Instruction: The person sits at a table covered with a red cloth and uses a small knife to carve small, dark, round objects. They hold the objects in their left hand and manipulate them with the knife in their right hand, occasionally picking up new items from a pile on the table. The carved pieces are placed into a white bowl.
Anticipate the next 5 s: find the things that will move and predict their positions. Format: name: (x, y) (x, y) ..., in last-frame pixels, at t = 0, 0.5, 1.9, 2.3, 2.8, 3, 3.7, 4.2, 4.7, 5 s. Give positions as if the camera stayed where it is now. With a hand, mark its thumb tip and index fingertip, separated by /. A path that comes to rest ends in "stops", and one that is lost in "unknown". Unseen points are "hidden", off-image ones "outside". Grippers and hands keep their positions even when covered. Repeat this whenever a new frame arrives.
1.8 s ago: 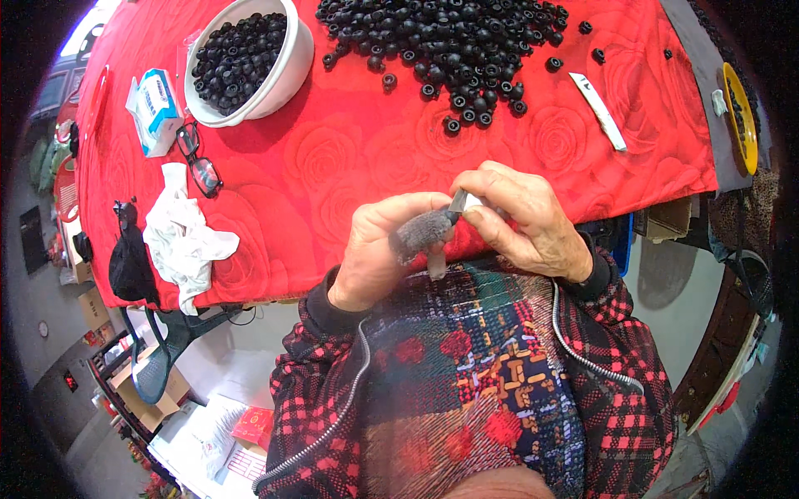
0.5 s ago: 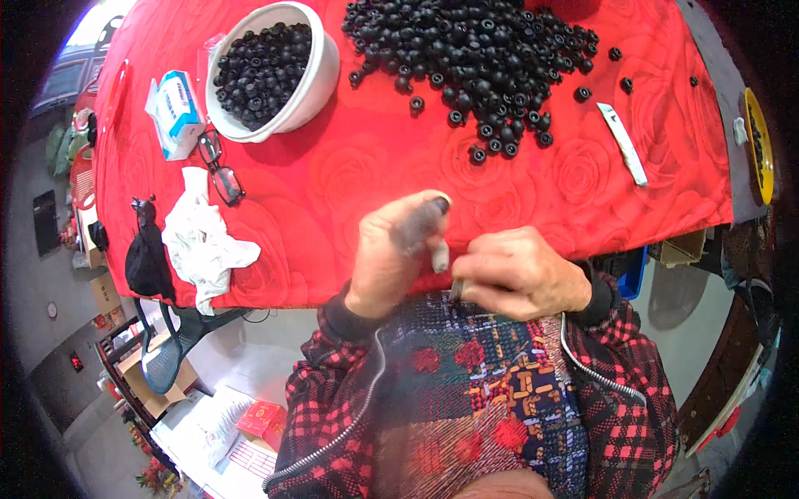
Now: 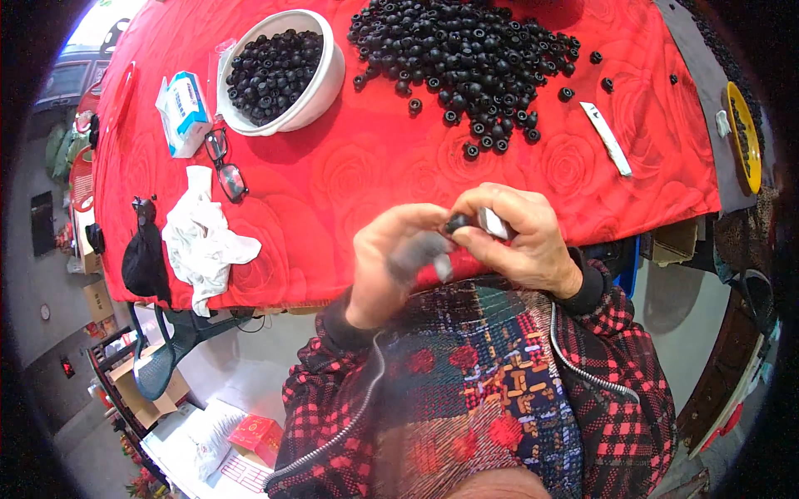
small white-handled knife: (493, 223) (498, 273) (474, 225) (473, 223) (474, 221) (445, 265) (478, 265) (472, 234) (470, 237) (472, 247)
small black bead: (457, 223) (460, 250) (458, 239) (458, 237) (459, 235) (433, 200) (456, 240) (453, 250) (458, 252) (456, 243)
left hand: (431, 229)/(439, 212) (452, 256)/(468, 252) (442, 245)/(459, 226) (437, 241)/(459, 228) (439, 236)/(460, 227) (425, 204)/(443, 201) (440, 237)/(467, 235) (431, 254)/(455, 240) (435, 252)/(459, 243) (437, 241)/(458, 238)
right hand: (459, 238)/(457, 213) (470, 268)/(457, 238) (480, 238)/(473, 218) (480, 235)/(471, 215) (476, 236)/(469, 221) (463, 264)/(458, 247) (467, 269)/(461, 233) (478, 245)/(463, 219) (476, 247)/(466, 229) (476, 264)/(466, 242)

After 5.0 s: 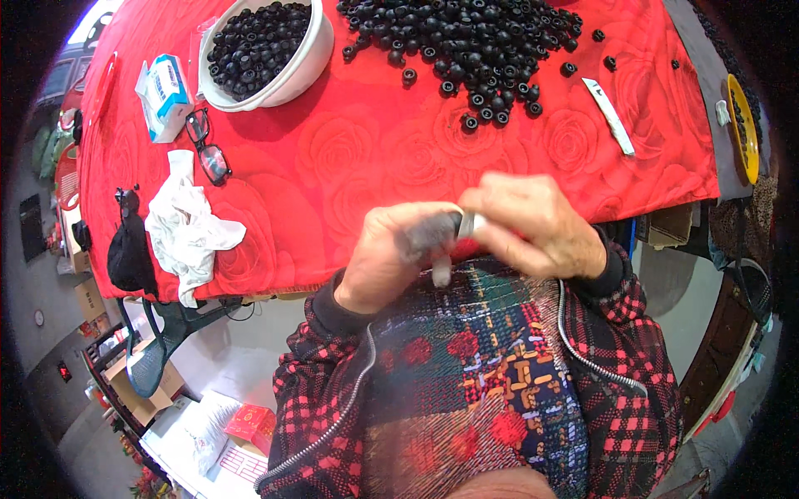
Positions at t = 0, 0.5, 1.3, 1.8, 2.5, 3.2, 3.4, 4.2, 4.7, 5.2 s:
small white-handled knife: (473, 223) (476, 220) (514, 172) (503, 174) (503, 212) (511, 266) (514, 267) (475, 199) stops
small black bead: (409, 76) (409, 76) (409, 76) (432, 127) (462, 212) (467, 226) (459, 209) (461, 215) stops
left hand: (435, 218)/(458, 214) (442, 214)/(458, 212) (327, 71)/(320, 58) (428, 93)/(422, 86) (453, 225)/(462, 223) (459, 231)/(482, 227) (445, 220)/(470, 209) (437, 221)/(460, 204) stops
right hand: (478, 242)/(466, 218) (469, 226)/(452, 190) (493, 161)/(500, 154) (489, 167)/(494, 155) (465, 227)/(460, 199) (465, 247)/(470, 219) (471, 243)/(478, 213) (479, 212)/(470, 190) stops

